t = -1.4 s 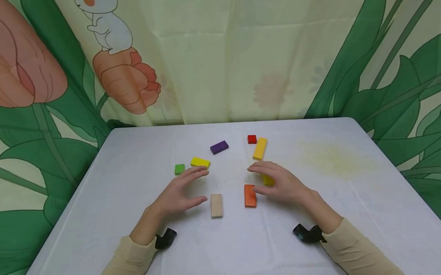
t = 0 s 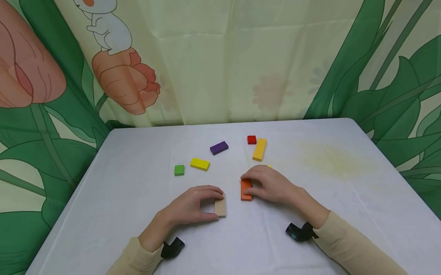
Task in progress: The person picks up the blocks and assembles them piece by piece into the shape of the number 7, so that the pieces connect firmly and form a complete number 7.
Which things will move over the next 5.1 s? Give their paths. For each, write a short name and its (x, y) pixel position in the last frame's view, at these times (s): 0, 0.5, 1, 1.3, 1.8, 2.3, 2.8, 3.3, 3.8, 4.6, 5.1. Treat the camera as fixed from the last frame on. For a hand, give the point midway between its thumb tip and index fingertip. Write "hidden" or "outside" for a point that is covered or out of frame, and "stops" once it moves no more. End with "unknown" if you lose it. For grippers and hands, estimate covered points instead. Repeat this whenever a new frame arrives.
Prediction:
natural wood block: (220, 205) (227, 201) (228, 199) (228, 198) (229, 198) (231, 199) (231, 199) (232, 200) stops
orange block: (247, 189) (241, 179) (238, 177) (237, 177) (234, 179) stops
left hand: (224, 210) (230, 204) (231, 203) (228, 204) (229, 208) (231, 208) stops
right hand: (245, 187) (241, 177) (237, 174) (239, 173) (234, 175) (233, 176) stops

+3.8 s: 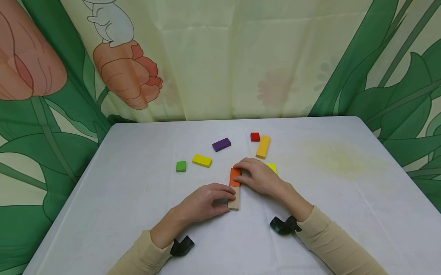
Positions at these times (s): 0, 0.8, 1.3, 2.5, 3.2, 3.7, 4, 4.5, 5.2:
yellow block: (273, 172) (273, 172) (273, 172) (273, 172) (273, 172) (273, 172) (272, 175) (272, 174) (259, 171)
right hand: (236, 174) (236, 175) (237, 177) (237, 177) (251, 162) (270, 164) (272, 168) (272, 170) (260, 167)

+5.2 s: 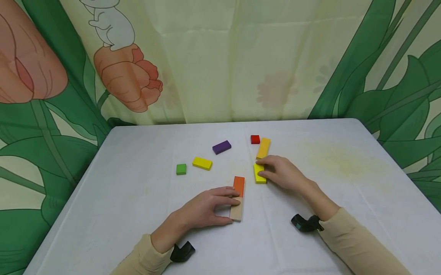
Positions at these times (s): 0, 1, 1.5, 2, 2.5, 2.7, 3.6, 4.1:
yellow block: (260, 173) (248, 170) (247, 169) (243, 167) (240, 168) stops
right hand: (261, 169) (246, 166) (245, 164) (242, 162) (240, 164) stops

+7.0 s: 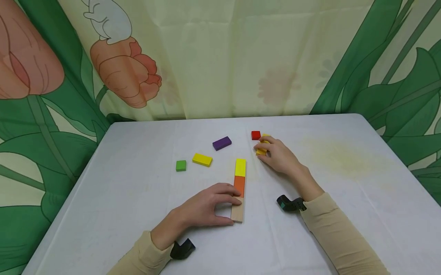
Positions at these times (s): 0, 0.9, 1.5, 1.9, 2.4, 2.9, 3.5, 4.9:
long amber block: (263, 145) (264, 141) (265, 140) (266, 140) (266, 140) (265, 140) (266, 140) (243, 145)
right hand: (259, 153) (261, 151) (265, 147) (266, 145) (266, 145) (267, 147) (271, 144) (248, 150)

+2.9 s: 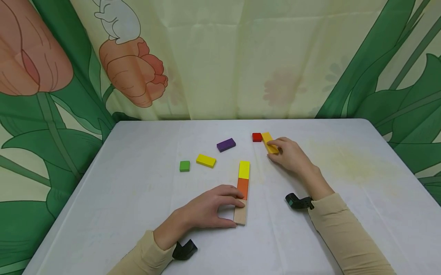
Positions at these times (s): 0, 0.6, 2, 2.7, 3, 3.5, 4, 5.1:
long amber block: (270, 143) (271, 142) (248, 147) stops
right hand: (271, 150) (276, 147) (253, 153) (252, 141) (249, 143) stops

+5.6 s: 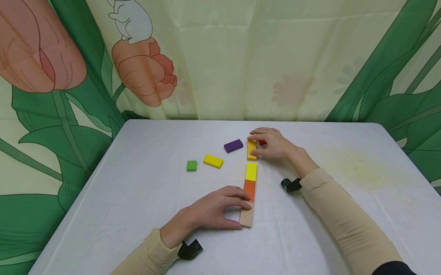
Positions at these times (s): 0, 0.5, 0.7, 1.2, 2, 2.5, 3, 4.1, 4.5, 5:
right hand: (253, 146) (253, 148) (252, 149) (253, 151) (254, 152) (254, 153) (254, 153) (253, 153) (257, 147) (264, 140)

